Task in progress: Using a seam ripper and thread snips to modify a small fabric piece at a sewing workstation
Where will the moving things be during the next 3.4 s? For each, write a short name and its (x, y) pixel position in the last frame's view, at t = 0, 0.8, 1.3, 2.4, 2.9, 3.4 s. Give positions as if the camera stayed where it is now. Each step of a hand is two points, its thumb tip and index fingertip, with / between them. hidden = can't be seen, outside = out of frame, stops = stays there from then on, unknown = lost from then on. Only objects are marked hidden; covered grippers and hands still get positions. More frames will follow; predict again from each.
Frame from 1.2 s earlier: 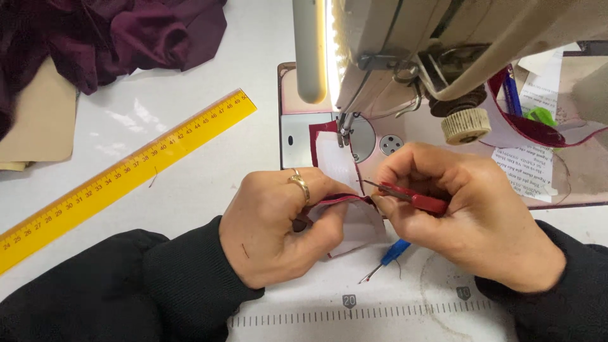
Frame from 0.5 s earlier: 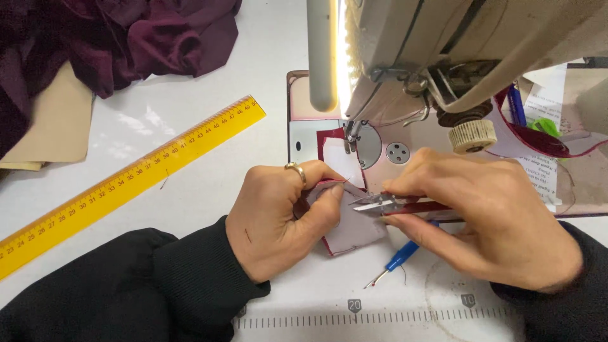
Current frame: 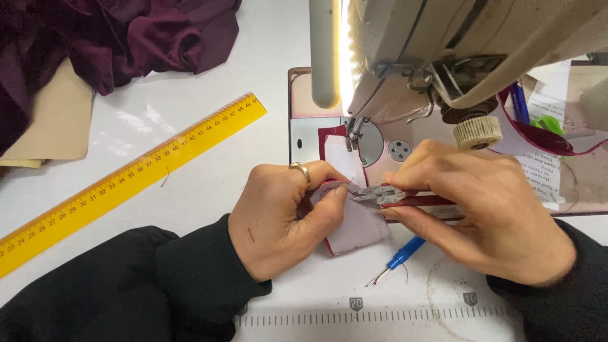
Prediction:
red thread snips: (407, 198) (438, 228) (439, 182) stops
white and burgundy fabric strip: (350, 199) (350, 196) (363, 210) (347, 233) (350, 227) (346, 228)
left hand: (341, 191)/(340, 207) (340, 202)/(350, 196) (363, 277)/(369, 258) (317, 198)/(316, 192) (330, 220)/(319, 210) (331, 211)/(329, 205)
right hand: (387, 214)/(388, 184) (445, 235)/(440, 224) (411, 267)/(409, 215) (402, 341)/(413, 333) unknown

